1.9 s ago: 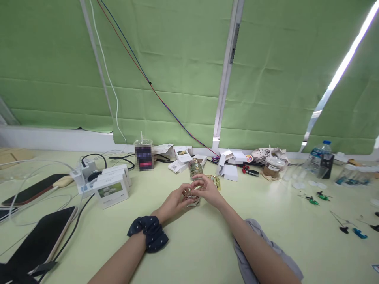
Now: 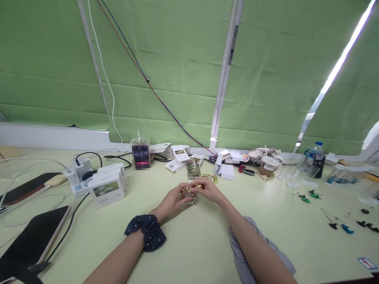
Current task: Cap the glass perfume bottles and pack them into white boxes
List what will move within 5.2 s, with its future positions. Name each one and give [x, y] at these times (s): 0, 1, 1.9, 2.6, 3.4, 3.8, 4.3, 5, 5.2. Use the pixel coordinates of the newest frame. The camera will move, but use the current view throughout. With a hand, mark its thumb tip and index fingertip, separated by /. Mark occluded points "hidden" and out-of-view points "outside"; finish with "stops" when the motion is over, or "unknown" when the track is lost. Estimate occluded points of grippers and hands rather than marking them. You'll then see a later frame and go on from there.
gold perfume cap: [198, 186] [199, 187] [203, 182] [192, 186] [192, 187] [192, 187] [190, 188] stops
left hand: [192, 198]/[192, 188] [191, 198]/[190, 188] [191, 197]/[190, 185] [191, 198]/[192, 179] [192, 198]/[193, 186] [192, 197]/[192, 188] [190, 198]/[190, 178] [190, 203]/[188, 182] [192, 204]/[188, 188]
right hand: [190, 190]/[188, 188] [189, 191]/[188, 189] [195, 183]/[195, 183] [187, 189]/[190, 182] [187, 192]/[191, 185] [187, 193]/[192, 186] [188, 198]/[190, 190] [192, 186]/[192, 190] [195, 174]/[195, 181]

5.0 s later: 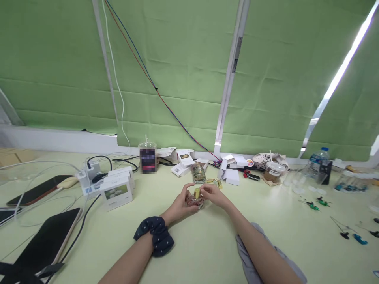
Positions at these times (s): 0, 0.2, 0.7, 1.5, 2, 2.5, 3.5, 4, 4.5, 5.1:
pinkish glass perfume bottle: [195, 202] [195, 202] [194, 204] [194, 206] [192, 205] [189, 219] stops
gold perfume cap: [197, 192] [197, 194] [196, 196] [197, 199] [193, 196] [189, 208] stops
white box with pink flower picture: hidden hidden hidden [187, 153] [195, 146] [183, 176] [182, 180] [185, 179] stops
left hand: [198, 207]/[195, 186] [199, 208]/[195, 192] [197, 212]/[194, 201] [195, 215]/[194, 205] [193, 214]/[194, 204] [190, 232]/[191, 214] [184, 195]/[180, 175] [184, 193]/[184, 175] [183, 192]/[183, 176] [183, 194]/[184, 178]
right hand: [199, 190]/[199, 194] [202, 178]/[201, 185] [197, 154]/[195, 154] [194, 147]/[193, 148] [212, 147]/[213, 147] [200, 184]/[204, 185] [195, 193]/[194, 183] [193, 196]/[193, 189] [193, 197]/[192, 187] [193, 192]/[193, 189]

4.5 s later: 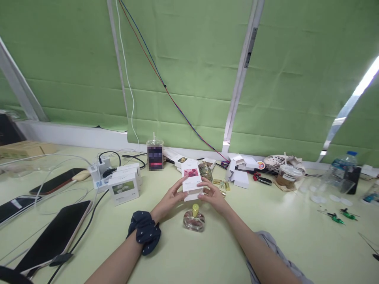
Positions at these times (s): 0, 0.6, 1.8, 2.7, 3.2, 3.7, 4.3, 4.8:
white box with pink flower picture: [191, 178] [192, 178] [193, 179] [188, 185] stops
plain white cardboard insert: [241, 179] [241, 179] [241, 179] [241, 179] [241, 179] [239, 175] [247, 170] [248, 162]
left hand: [189, 192]/[189, 175] [188, 194]/[190, 177] [192, 197]/[191, 179] [193, 198]/[188, 197] [190, 196]/[182, 194] [189, 195]/[181, 193] [188, 194]/[181, 187] [189, 195]/[178, 173]
right hand: [199, 198]/[198, 187] [199, 193]/[199, 189] [200, 190]/[200, 189] unknown

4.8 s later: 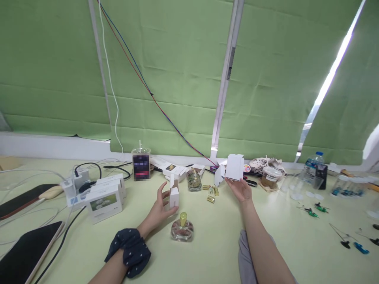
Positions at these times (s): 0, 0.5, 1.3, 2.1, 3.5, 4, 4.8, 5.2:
white box with pink flower picture: [174, 195] [175, 198] [176, 195] [182, 207] stops
plain white cardboard insert: [235, 167] [216, 174] [208, 178] [186, 183] [177, 186] [179, 185] [185, 185] [184, 190]
left hand: [177, 205]/[167, 182] [181, 208]/[166, 182] [173, 203]/[177, 186] [183, 204]/[178, 193] [177, 197]/[178, 190] stops
right hand: [241, 178]/[237, 171] [223, 187]/[215, 173] [204, 183]/[202, 175] [182, 192]/[181, 184] [191, 191]/[192, 182] [191, 198]/[194, 186] [191, 194]/[191, 184] [189, 198]/[190, 189]

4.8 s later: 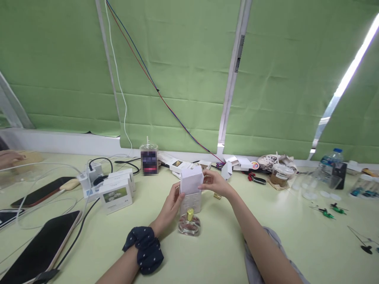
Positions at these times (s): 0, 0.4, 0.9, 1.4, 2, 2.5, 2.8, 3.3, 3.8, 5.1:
white box with pink flower picture: [191, 202] [190, 202] [190, 201] [190, 201] [190, 200] [190, 200] [190, 200] [186, 195] stops
plain white cardboard insert: [191, 180] [190, 185] [190, 189] [189, 189] [189, 189] [188, 190] [189, 191] [186, 186] stops
left hand: [184, 192]/[186, 184] [185, 192]/[185, 182] [187, 195]/[186, 185] [186, 196]/[184, 185] [185, 196]/[184, 184] [183, 192]/[183, 190] [187, 194]/[182, 190] [182, 190]/[178, 186] [181, 190]/[179, 183] [184, 195]/[180, 188]
right hand: [198, 189]/[198, 179] [196, 193]/[197, 184] [195, 191]/[194, 184] [196, 189]/[192, 185] [196, 191]/[190, 184] [198, 192]/[195, 192] [199, 204]/[195, 196] [190, 223]/[182, 204] [193, 233]/[192, 210] [194, 242]/[193, 212]

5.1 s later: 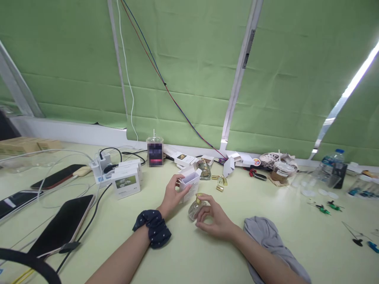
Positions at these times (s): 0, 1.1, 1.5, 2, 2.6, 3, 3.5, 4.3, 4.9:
pinkish glass perfume bottle: [196, 211] [199, 196] [192, 174] [192, 179] [190, 180] [188, 181] [188, 181] hidden hidden
gold perfume cap: [199, 198] [206, 186] [199, 166] [196, 173] [194, 175] [194, 176] [194, 177] hidden hidden
right hand: [198, 225]/[198, 200] [206, 197]/[207, 183] [196, 174]/[200, 163] [195, 180]/[195, 169] [195, 181]/[193, 171] [195, 182]/[194, 171] [196, 182]/[193, 172] [195, 181]/[190, 182] [194, 189]/[190, 181]

